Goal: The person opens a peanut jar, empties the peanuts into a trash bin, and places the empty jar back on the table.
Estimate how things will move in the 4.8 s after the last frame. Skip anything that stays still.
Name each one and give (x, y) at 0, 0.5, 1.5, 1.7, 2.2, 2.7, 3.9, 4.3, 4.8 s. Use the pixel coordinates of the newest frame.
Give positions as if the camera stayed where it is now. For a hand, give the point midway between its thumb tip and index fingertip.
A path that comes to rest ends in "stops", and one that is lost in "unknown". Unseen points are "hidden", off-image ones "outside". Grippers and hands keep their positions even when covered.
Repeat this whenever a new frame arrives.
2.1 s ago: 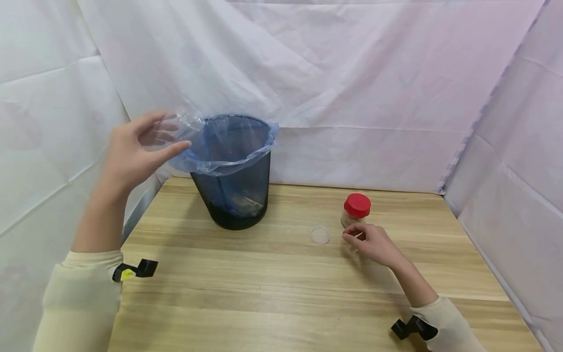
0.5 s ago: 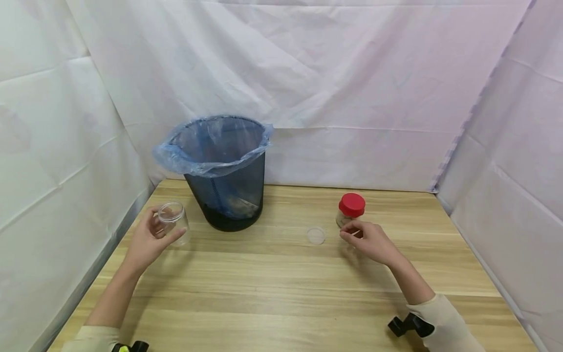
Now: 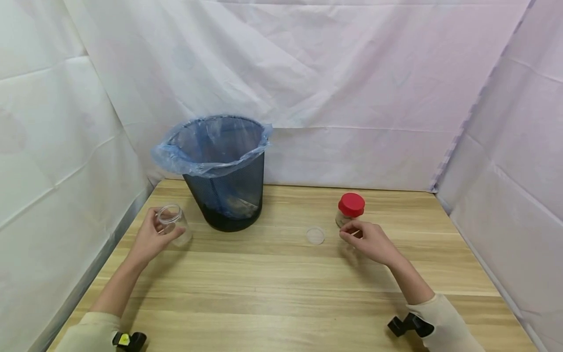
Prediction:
left hand: (173, 222) (173, 222) (170, 220) (163, 217) (158, 211) (182, 219) (265, 217) (273, 210) (274, 213)

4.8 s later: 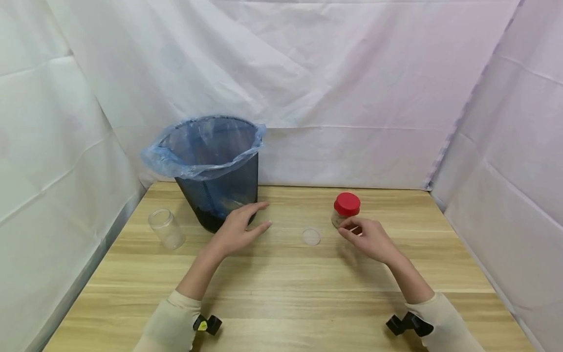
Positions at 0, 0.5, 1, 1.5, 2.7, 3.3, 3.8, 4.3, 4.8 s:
clear jar of peanuts: (342, 216) (342, 216) (342, 216) (341, 218) (340, 217) (340, 217) (338, 216) (329, 215) (317, 218)
red jar lid: (347, 203) (347, 203) (347, 203) (346, 203) (344, 202) (345, 202) (346, 203) (343, 205) (336, 210)
left hand: (269, 214) (273, 220) (275, 223) (276, 225) stops
right hand: (340, 231) (345, 221) (348, 206) (340, 201) (337, 201) (339, 200) (340, 199) (336, 200) (329, 206)

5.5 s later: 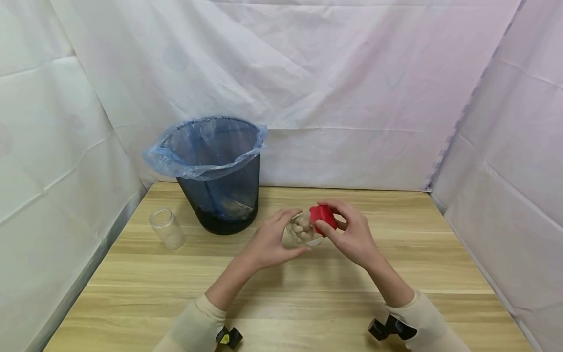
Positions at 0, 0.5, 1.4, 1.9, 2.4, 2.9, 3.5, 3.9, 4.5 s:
clear jar of peanuts: (302, 227) (303, 226) (305, 230) (303, 231) (302, 231) (301, 232) (307, 235) (310, 240) (311, 246)
red jar lid: (323, 219) (321, 219) (322, 222) (321, 224) (320, 224) (319, 225) (325, 227) (331, 230) (332, 237)
left hand: (306, 231) (311, 228) (310, 228) (307, 230) (307, 231) (307, 232) (314, 235) (318, 240) (322, 246)
right hand: (317, 215) (317, 214) (319, 214) (317, 216) (316, 218) (315, 220) (319, 220) (326, 224) (325, 231)

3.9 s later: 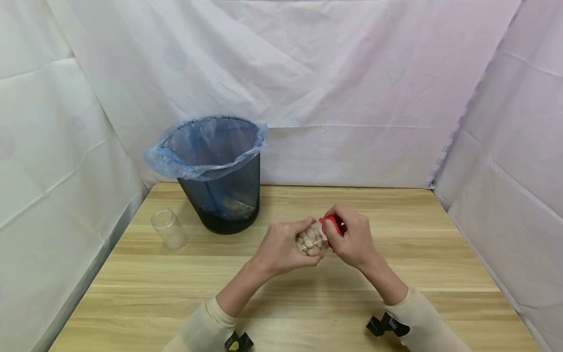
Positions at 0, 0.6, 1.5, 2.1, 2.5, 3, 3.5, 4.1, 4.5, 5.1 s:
clear jar of peanuts: (311, 240) (312, 246) (308, 248) (302, 239) (299, 238) stops
red jar lid: (333, 229) (333, 236) (330, 242) (322, 231) (319, 230) (315, 230) (315, 228) (315, 231) stops
left hand: (320, 239) (323, 245) (321, 251) (310, 240) (306, 240) (304, 240) (302, 237) (304, 240) stops
right hand: (327, 223) (327, 230) (324, 237) (315, 223) (313, 220) (307, 228) (313, 219) (313, 227) stops

